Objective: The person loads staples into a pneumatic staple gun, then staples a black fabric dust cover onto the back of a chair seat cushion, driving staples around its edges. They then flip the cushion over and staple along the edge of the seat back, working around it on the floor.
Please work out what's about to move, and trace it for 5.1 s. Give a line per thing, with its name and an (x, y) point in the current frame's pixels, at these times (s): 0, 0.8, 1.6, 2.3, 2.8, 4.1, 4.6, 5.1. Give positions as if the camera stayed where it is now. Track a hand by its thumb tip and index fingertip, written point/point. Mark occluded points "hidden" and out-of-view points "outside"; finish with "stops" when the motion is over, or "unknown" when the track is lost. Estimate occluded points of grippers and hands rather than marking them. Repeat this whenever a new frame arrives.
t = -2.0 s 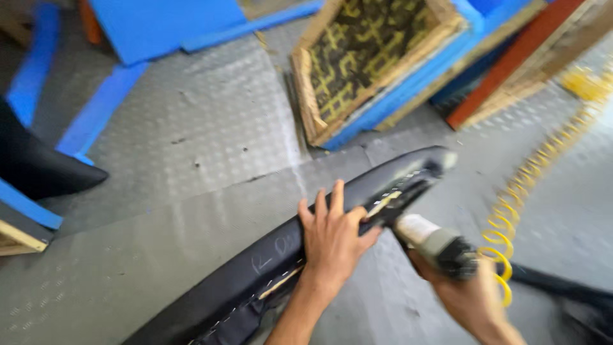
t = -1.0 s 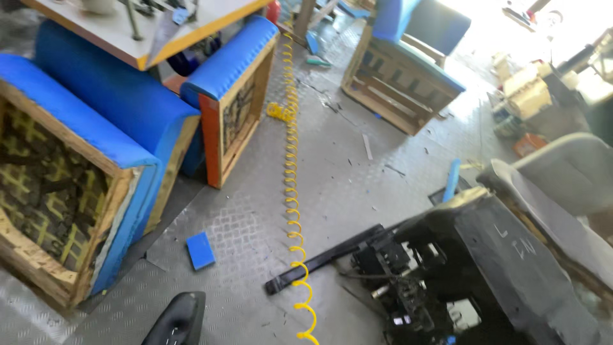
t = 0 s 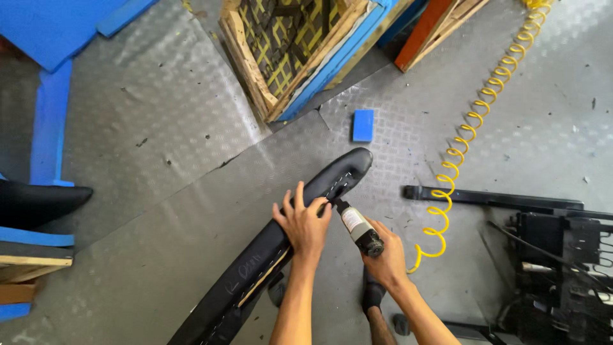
black upholstered chair cushion: (268, 249) (280, 246) (278, 246) (260, 248) (249, 257) (245, 262) (244, 263) (247, 267)
pneumatic staple gun: (359, 229) (380, 231) (368, 212) (356, 198) (351, 210) (341, 222) (339, 223) (338, 231)
left hand: (329, 207)/(324, 199) (345, 199)/(341, 197) (340, 193)/(336, 192) (322, 195)/(315, 195) (317, 195)/(310, 196) (306, 209)/(299, 210) (303, 209)/(297, 211) (306, 216)/(302, 216)
right hand: (363, 245)/(360, 219) (384, 247)/(382, 219) (367, 223)/(366, 201) (352, 210)/(359, 205) (347, 220)/(355, 219) (336, 233)/(343, 228) (329, 234)/(336, 233) (329, 240)/(338, 240)

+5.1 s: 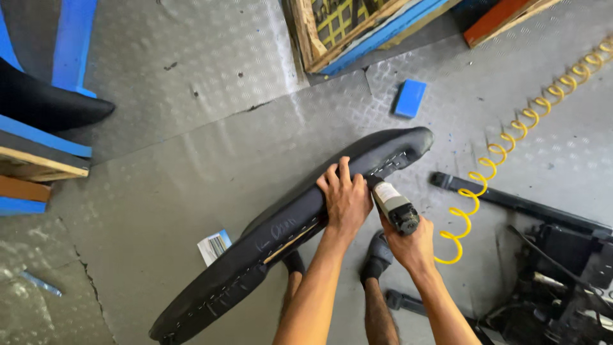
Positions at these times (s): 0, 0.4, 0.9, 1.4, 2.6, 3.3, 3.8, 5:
black upholstered chair cushion: (289, 220) (290, 220) (288, 221) (289, 220) (284, 222) (281, 227) (277, 228) (273, 232)
pneumatic staple gun: (394, 205) (396, 207) (394, 206) (395, 205) (377, 219) (363, 234) (358, 232) (344, 248)
left hand: (363, 182)/(357, 180) (362, 184)/(356, 183) (362, 184)/(356, 182) (363, 183)/(356, 181) (347, 198)/(335, 195) (327, 214)/(318, 218) (322, 214)/(314, 216) (312, 227)/(305, 227)
right hand: (383, 213)/(390, 214) (385, 217)/(393, 221) (384, 214)/(392, 212) (383, 215)/(391, 216) (367, 228)/(373, 227) (356, 245)/(365, 241) (351, 243)/(360, 241) (338, 259)/(345, 253)

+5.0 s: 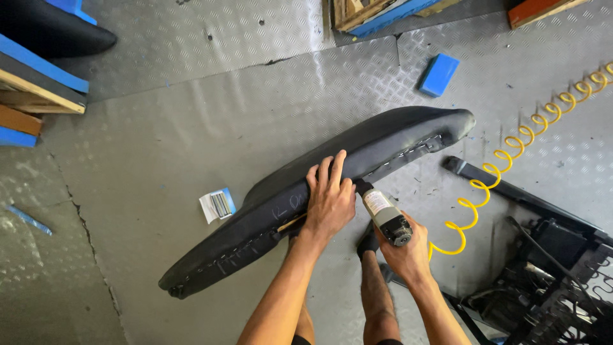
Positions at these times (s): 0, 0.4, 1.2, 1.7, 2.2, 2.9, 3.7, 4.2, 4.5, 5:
pneumatic staple gun: (385, 215) (385, 215) (393, 220) (380, 228) (369, 227) (368, 221) (369, 219) (373, 220) (370, 219) (351, 235)
left hand: (354, 189)/(345, 188) (354, 187)/(345, 186) (349, 209)/(341, 207) (340, 204)/(331, 209) (335, 200)/(327, 205) (335, 196)/(327, 200) (330, 207)/(315, 203) (324, 211)/(316, 208) (318, 206)/(307, 209) (311, 204)/(302, 208)
right hand: (378, 225)/(384, 220) (377, 225)/(383, 220) (383, 229)/(391, 228) (374, 241)/(381, 231) (361, 238)/(369, 231) (360, 234)/(368, 227) (361, 232)/(367, 223) (362, 232)/(367, 222) (360, 231)/(366, 216) (346, 248)/(350, 226)

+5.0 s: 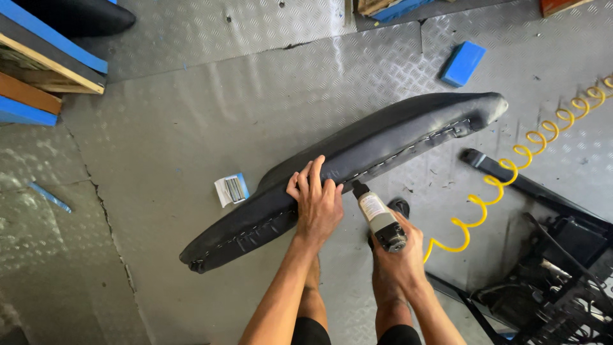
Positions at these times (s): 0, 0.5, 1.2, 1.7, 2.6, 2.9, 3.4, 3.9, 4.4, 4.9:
black upholstered chair cushion: (341, 167) (341, 168) (343, 168) (337, 169) (338, 167) (335, 166) (329, 165) (330, 163) (331, 164) (325, 161)
pneumatic staple gun: (380, 219) (375, 219) (376, 218) (364, 230) (362, 235) (350, 232) (341, 229) (343, 227) (343, 226) (333, 224)
left hand: (340, 187)/(331, 191) (339, 189)/(331, 194) (335, 202)/(323, 200) (324, 204)/(314, 207) (323, 205)/(314, 206) (315, 202)/(307, 207) (310, 201)/(301, 206) (307, 208)/(296, 204) (298, 210)/(287, 211) (288, 204)/(275, 208)
right hand: (376, 232)/(380, 210) (368, 231)/(375, 222) (368, 231)/(375, 225) (359, 241)/(363, 219) (359, 248)/(361, 226) (344, 243)/(348, 220) (336, 241)/(340, 222) (335, 239)/(341, 223) (336, 238)/(341, 217) (328, 236)/(331, 214)

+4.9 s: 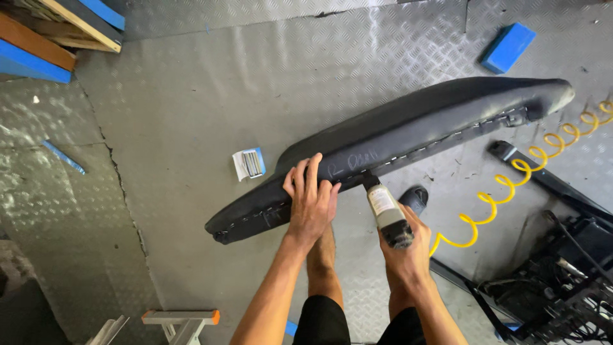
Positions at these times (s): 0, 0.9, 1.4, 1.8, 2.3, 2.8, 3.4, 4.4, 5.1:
black upholstered chair cushion: (385, 145) (378, 145) (377, 147) (374, 147) (370, 145) (359, 144) (359, 148) (355, 153) (357, 154)
pneumatic staple gun: (388, 212) (363, 222) (368, 218) (368, 216) (357, 224) (348, 217) (344, 226) (336, 236) (329, 231)
left hand: (339, 187)/(326, 190) (331, 190)/(320, 193) (328, 196)/(315, 196) (323, 194)/(305, 179) (319, 190)/(298, 167) (313, 192)/(292, 169) (309, 194)/(294, 171) (306, 199)/(292, 178) (297, 202)/(290, 178)
right hand: (381, 224)/(387, 201) (366, 235)/(363, 201) (371, 229)/(365, 197) (367, 229)/(365, 201) (361, 238)/(354, 207) (351, 231)/(343, 198) (350, 239)/(341, 209) (339, 248)/(332, 220) (332, 244)/(331, 227)

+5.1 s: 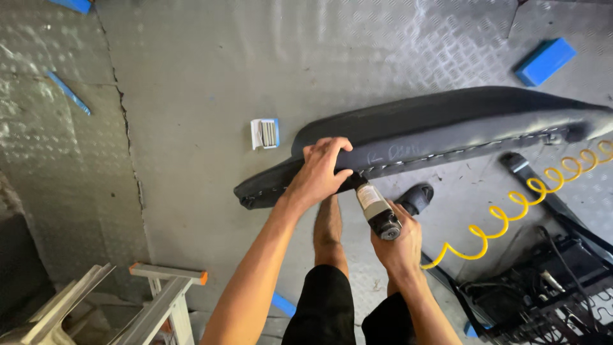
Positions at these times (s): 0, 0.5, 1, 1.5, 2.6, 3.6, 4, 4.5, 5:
black upholstered chair cushion: (423, 137) (448, 134) (483, 137) (524, 154) (539, 153) outside outside (490, 141) (425, 134)
pneumatic staple gun: (376, 208) (457, 250) (550, 281) (567, 302) (542, 300) (547, 300) (567, 302) (573, 280) (482, 238)
left hand: (349, 175)/(349, 150) (381, 181)/(377, 126) (415, 179)/(411, 123) (493, 175)/(539, 113) (508, 176)/(540, 114) (594, 188)/outside outside (471, 148)/(439, 137) (384, 153)/(380, 155)
right hand: (378, 221)/(379, 204) (458, 264)/(461, 235) (552, 298)/(560, 276) (565, 320)/(579, 302) (550, 303)/(554, 284) (544, 310)/(555, 288) (558, 315)/(579, 294) (569, 287)/(587, 267) (480, 242)/(491, 240)

